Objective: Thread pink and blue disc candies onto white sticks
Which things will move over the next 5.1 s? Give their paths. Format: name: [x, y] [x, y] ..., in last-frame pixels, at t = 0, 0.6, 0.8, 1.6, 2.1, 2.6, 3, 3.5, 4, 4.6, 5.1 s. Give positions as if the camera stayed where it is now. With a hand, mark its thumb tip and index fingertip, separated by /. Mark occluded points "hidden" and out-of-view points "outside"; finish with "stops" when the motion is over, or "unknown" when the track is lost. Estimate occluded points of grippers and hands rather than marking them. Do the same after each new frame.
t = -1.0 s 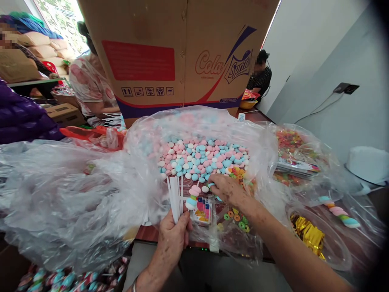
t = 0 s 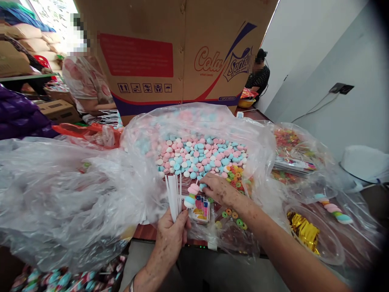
bundle of white sticks: [174, 198] [174, 198] [173, 197] [174, 198] [175, 198] [182, 198] [181, 198] [172, 198] stops
green ring candy: hidden hidden hidden hidden hidden [205, 183] [202, 190] [196, 186] stops
right hand: [204, 188]/[201, 189] [211, 190]/[208, 192] [214, 199]/[211, 202] [212, 181]/[212, 186] [212, 184]/[209, 185] [205, 185]/[201, 179] [209, 191]/[198, 189] [220, 178]/[214, 176] [224, 202]/[215, 198] [216, 190]/[210, 192] [209, 178]/[201, 177]

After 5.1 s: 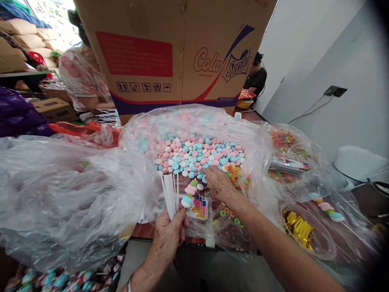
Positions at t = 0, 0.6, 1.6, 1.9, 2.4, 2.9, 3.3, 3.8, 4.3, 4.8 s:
bundle of white sticks: [170, 197] [169, 197] [170, 197] [177, 198] [180, 196] [181, 197] stops
green ring candy: [194, 183] [194, 184] [194, 183] [200, 187] [202, 186] [202, 187] [202, 187] [201, 188] stops
white and blue disc candy: hidden hidden hidden [206, 177] [204, 177] [204, 179] [207, 178] [204, 182] [204, 183] [204, 186]
left hand: [186, 207]/[183, 214] [187, 207]/[183, 213] [186, 208]/[184, 214] [190, 209]/[187, 217] [191, 208]/[188, 214] [190, 210]/[188, 212] [190, 211]/[189, 212] [189, 210]/[189, 212] [191, 211]/[189, 218] [189, 212]/[189, 220]
right hand: [208, 178]/[200, 177] [201, 189]/[197, 187] [200, 190]/[196, 187] [205, 177]/[208, 174] [205, 178]/[201, 172] [208, 183]/[202, 173] [207, 180]/[206, 172] [206, 185]/[200, 177] [208, 187]/[201, 177] [207, 189]/[198, 182]

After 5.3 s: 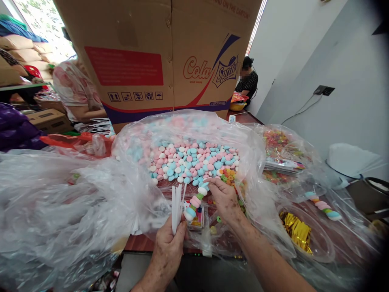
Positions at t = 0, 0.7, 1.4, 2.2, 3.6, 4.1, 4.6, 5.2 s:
bundle of white sticks: [177, 208] [179, 208] [176, 207] [169, 208] [167, 206] [157, 202] [174, 206] [153, 201]
stick with pink, white and blue candies: [191, 213] [192, 212] [189, 212] [188, 212] [328, 208] [319, 210] stops
white and blue disc candy: [203, 190] [202, 190] [198, 193] [197, 191] [311, 195] [302, 195] stops
left hand: [185, 220]/[186, 226] [185, 220]/[186, 227] [185, 221]/[185, 228] [186, 220]/[184, 227] [185, 218]/[181, 213] [181, 214]/[181, 210] [191, 216]/[193, 242] [173, 195]/[172, 200]
right hand: [207, 184]/[202, 182] [208, 188]/[200, 184] [206, 197]/[195, 189] [208, 193]/[208, 176] [321, 195]/[321, 201] [175, 274]/[179, 226] unknown

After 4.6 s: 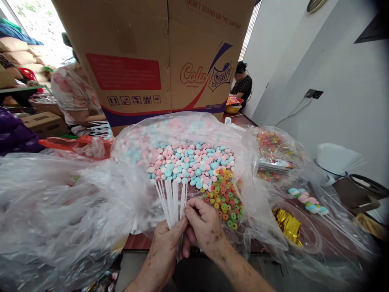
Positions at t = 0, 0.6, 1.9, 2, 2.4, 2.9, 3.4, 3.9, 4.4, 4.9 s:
bundle of white sticks: [172, 204] [152, 198] [159, 202] [159, 202] [160, 202] [160, 201] [164, 201] [173, 201] stops
white stick for blue candies: [185, 199] hidden [175, 199] [175, 199] [175, 199] [177, 198] [181, 198] [188, 197] stops
left hand: [188, 212]/[190, 237] [171, 193]/[170, 198] [175, 208]/[176, 219] [175, 208]/[176, 220] [175, 208]/[175, 225] [176, 208]/[177, 219] [178, 211]/[178, 218] [184, 211]/[183, 215] stops

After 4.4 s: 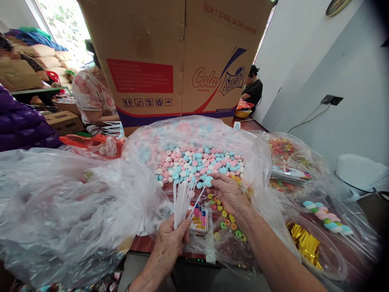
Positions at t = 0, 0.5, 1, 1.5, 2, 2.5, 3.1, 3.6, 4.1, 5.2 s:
bundle of white sticks: [181, 204] [182, 204] [177, 204] [172, 204] [167, 203] [166, 203] [167, 203] [179, 206] stops
white stick for blue candies: [197, 201] [197, 202] [193, 202] [188, 201] [183, 200] [182, 200] [183, 200] [194, 204] stops
blue disc candy: [208, 182] [205, 183] [200, 189] [192, 193] [184, 196] [183, 196] [185, 197] [195, 201] stops
blue disc candy: hidden hidden hidden [202, 196] [202, 196] [200, 197] [197, 198] [207, 183] [205, 182] [204, 180]
right hand: [210, 181]/[209, 177] [207, 185]/[202, 178] [205, 191]/[195, 186] [208, 186]/[203, 177] [210, 190]/[203, 190] [203, 195]/[195, 195] [198, 199]/[192, 197] [206, 184]/[200, 179] [206, 183]/[200, 176] [203, 181]/[201, 175]

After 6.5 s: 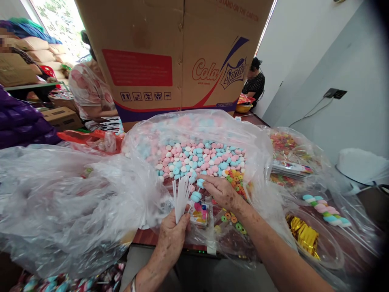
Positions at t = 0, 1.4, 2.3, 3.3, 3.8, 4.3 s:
bundle of white sticks: hidden hidden [187, 198] [171, 202] [165, 200] [168, 199]
white stick for blue candies: hidden hidden [195, 205] [187, 203] [180, 200] [183, 199]
blue disc candy: hidden hidden [196, 203] [188, 201] [181, 198] [184, 198]
blue disc candy: [201, 182] hidden [201, 196] [191, 192] [183, 189] [186, 189]
orange ring candy: hidden hidden [207, 187] [193, 187] [184, 182] [187, 182]
right hand: [204, 183]/[193, 179] [217, 200]/[212, 201] [212, 187]/[205, 186] [208, 171]/[203, 164] [200, 183]/[195, 179] [192, 191]/[188, 189]

